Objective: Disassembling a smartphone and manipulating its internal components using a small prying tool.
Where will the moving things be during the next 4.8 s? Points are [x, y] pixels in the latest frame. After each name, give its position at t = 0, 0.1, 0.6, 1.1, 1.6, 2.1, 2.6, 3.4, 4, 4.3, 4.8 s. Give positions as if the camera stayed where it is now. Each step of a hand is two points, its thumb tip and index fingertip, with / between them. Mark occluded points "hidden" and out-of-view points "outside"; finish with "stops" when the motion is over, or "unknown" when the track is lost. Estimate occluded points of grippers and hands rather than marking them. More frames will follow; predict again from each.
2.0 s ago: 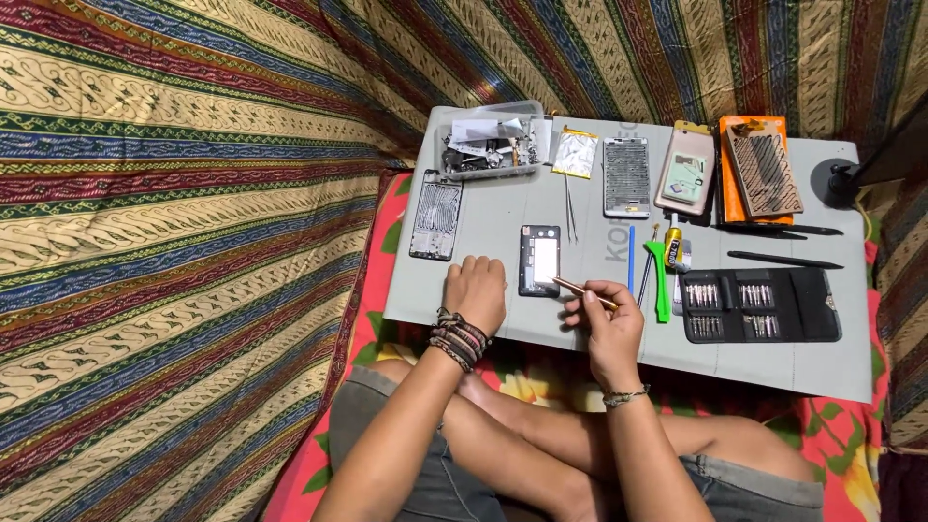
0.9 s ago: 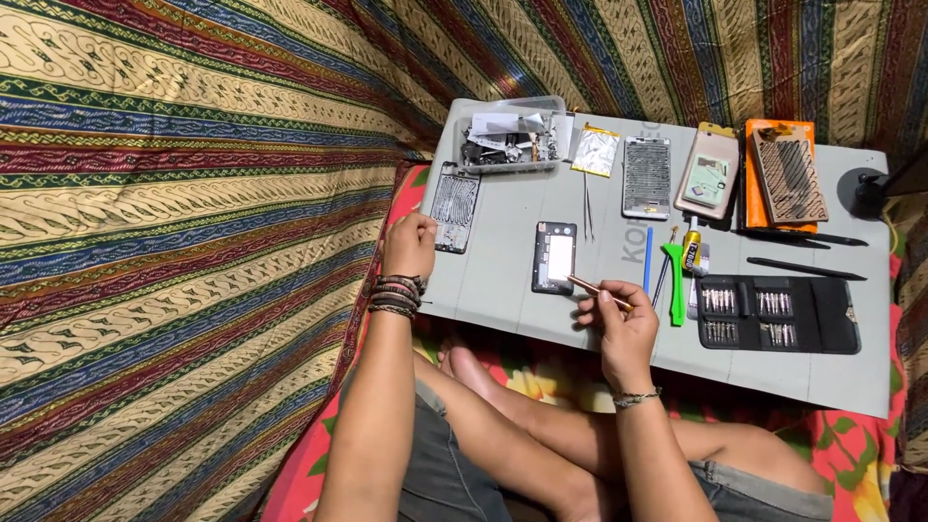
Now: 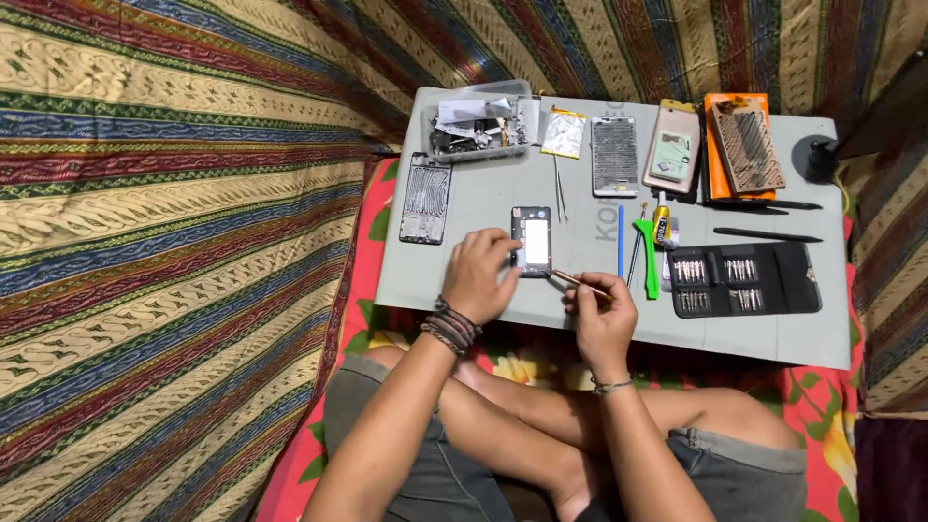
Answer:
copper-colored precision screwdriver: [581, 284] [584, 287] [562, 278] hidden hidden hidden hidden [555, 272] [566, 285] stops
right hand: [584, 286]/[584, 278] [587, 291]/[585, 282] [562, 283]/[552, 275] [540, 256]/[533, 251] [533, 255]/[526, 243] [534, 260]/[522, 251] [541, 264]/[522, 252] [570, 272]/[562, 263] [575, 287]/[568, 280] stops

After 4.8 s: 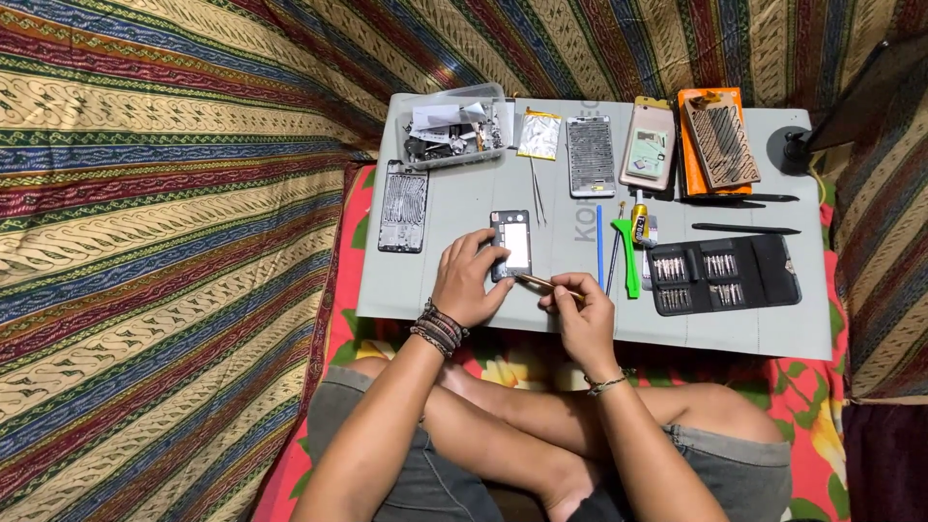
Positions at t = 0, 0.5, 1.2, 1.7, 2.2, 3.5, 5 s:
left hand: [510, 283]/[507, 255] [505, 272]/[503, 270] [382, 238]/[377, 234] [366, 227]/[368, 223] [508, 274]/[501, 243] [512, 284]/[500, 231] [511, 285]/[502, 235]
right hand: [561, 291]/[554, 284] [565, 288]/[559, 280] [561, 289]/[556, 282] [562, 287]/[557, 281] [560, 283]/[565, 276] [544, 251]/[547, 251] [538, 256]/[539, 245]

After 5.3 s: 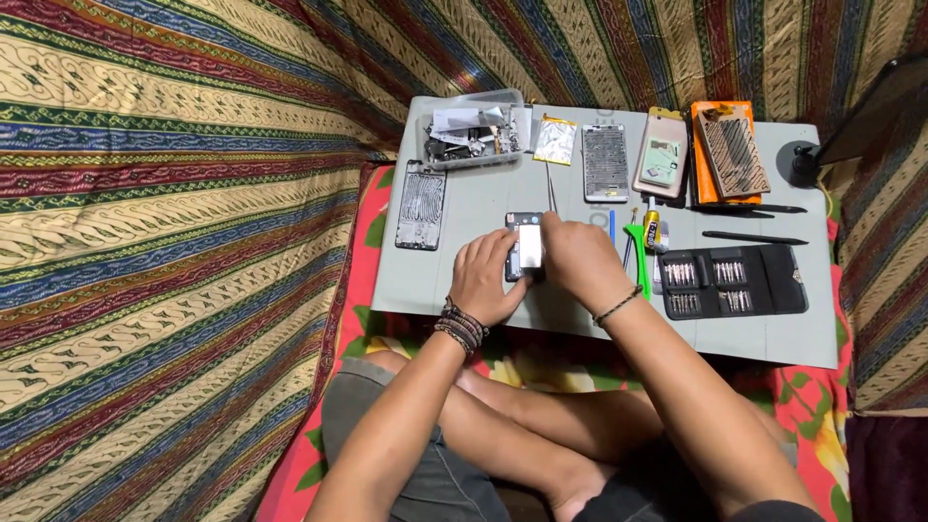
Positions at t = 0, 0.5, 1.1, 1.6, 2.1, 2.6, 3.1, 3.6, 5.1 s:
copper-colored precision screwdriver: hidden [565, 258] [581, 273] [580, 275] [577, 278] [569, 280] [570, 281] [571, 281] [529, 260]
left hand: [525, 281]/[517, 235] [527, 280]/[515, 235] [528, 280]/[515, 238] [528, 280]/[516, 239] [530, 279]/[520, 243] [525, 271]/[521, 268] [396, 231]/[394, 229] [396, 230]/[392, 228] [511, 287]/[503, 254]
right hand: [562, 245]/[554, 238] [570, 264]/[568, 254] [590, 275]/[590, 269] [588, 274]/[587, 267] [583, 277]/[585, 267] [580, 278]/[581, 267] [581, 280]/[582, 268] [580, 278]/[583, 266] [539, 254]/[528, 243]

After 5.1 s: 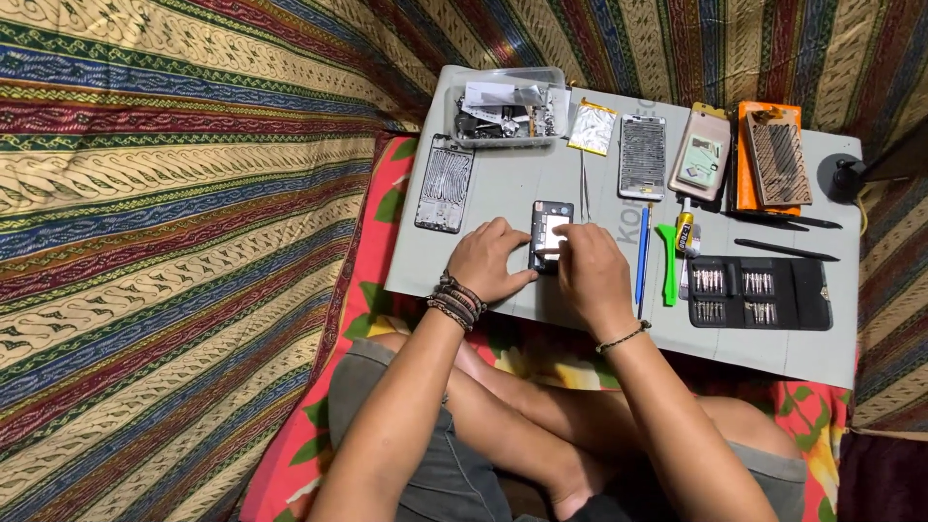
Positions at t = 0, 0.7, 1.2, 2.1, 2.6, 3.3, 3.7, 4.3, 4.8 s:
copper-colored precision screwdriver: [557, 251] hidden hidden hidden hidden hidden hidden [562, 252] [579, 263]
right hand: [568, 246]/[558, 233] [548, 243]/[536, 230] [552, 242]/[543, 232] [525, 244]/[519, 235] [542, 239]/[533, 231] [550, 246]/[535, 234] [551, 248]/[542, 232] [566, 255]/[561, 245] [587, 264]/[584, 257]

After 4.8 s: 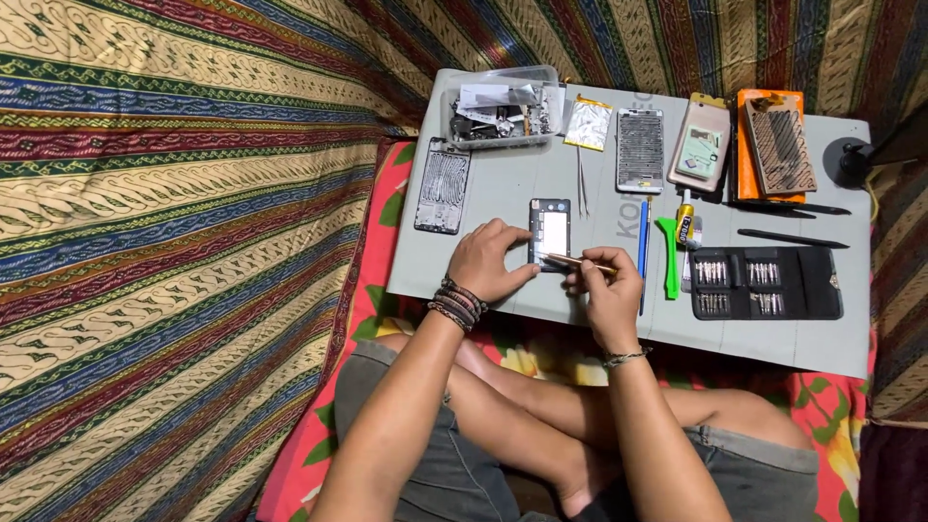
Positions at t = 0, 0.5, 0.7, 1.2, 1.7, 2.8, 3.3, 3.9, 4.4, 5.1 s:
copper-colored precision screwdriver: [580, 262] [578, 265] [581, 266] [583, 265] [590, 267] [602, 247] [599, 239] [597, 230] [590, 223] [572, 210]
left hand: [533, 273]/[527, 240] [528, 259]/[527, 256] [489, 232]/[488, 229] [422, 207]/[418, 205] [425, 202]/[422, 195] [558, 282]/[534, 213] [558, 281]/[533, 212] [556, 280]/[534, 213] [556, 280]/[533, 213] [554, 277]/[539, 229]
right hand: [588, 264]/[585, 256] [586, 264]/[585, 256] [587, 263]/[586, 256] [590, 262]/[590, 254] [596, 263]/[596, 255] [600, 242]/[609, 249] [596, 237]/[606, 242] [593, 230]/[604, 231] [588, 223]/[596, 217] [581, 211]/[573, 203]

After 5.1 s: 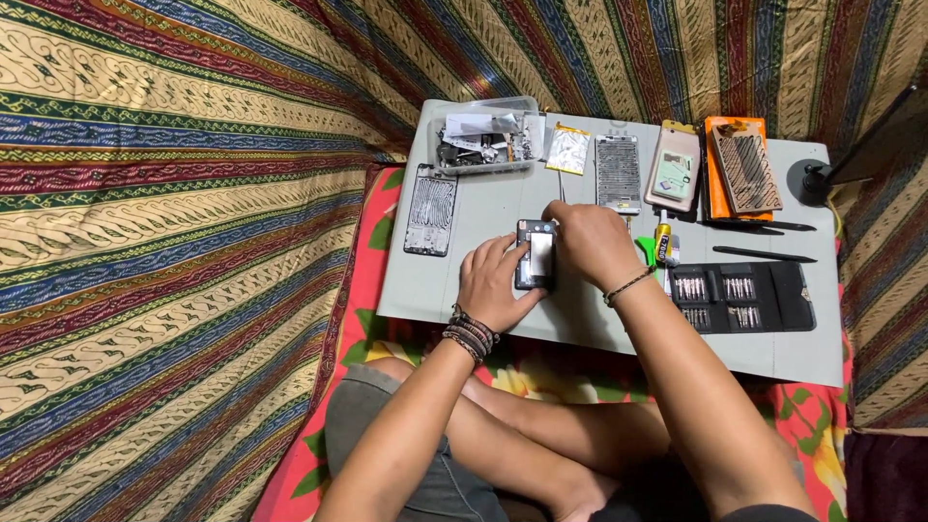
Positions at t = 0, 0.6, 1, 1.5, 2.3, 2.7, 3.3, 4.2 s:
copper-colored precision screwdriver: [555, 226] [559, 229] [562, 227] [564, 233] [579, 270] [573, 278] stops
left hand: [541, 292]/[525, 246] [540, 293]/[527, 245] [543, 293]/[526, 246] [544, 293]/[526, 245] [543, 291]/[526, 243] [536, 273]/[531, 255] [430, 232]/[426, 228] [413, 237]/[412, 229]
right hand: [564, 227]/[556, 220] [565, 236]/[553, 226] [570, 234]/[569, 224] [573, 236]/[571, 226] [583, 273]/[584, 266] [577, 281]/[576, 275] stops

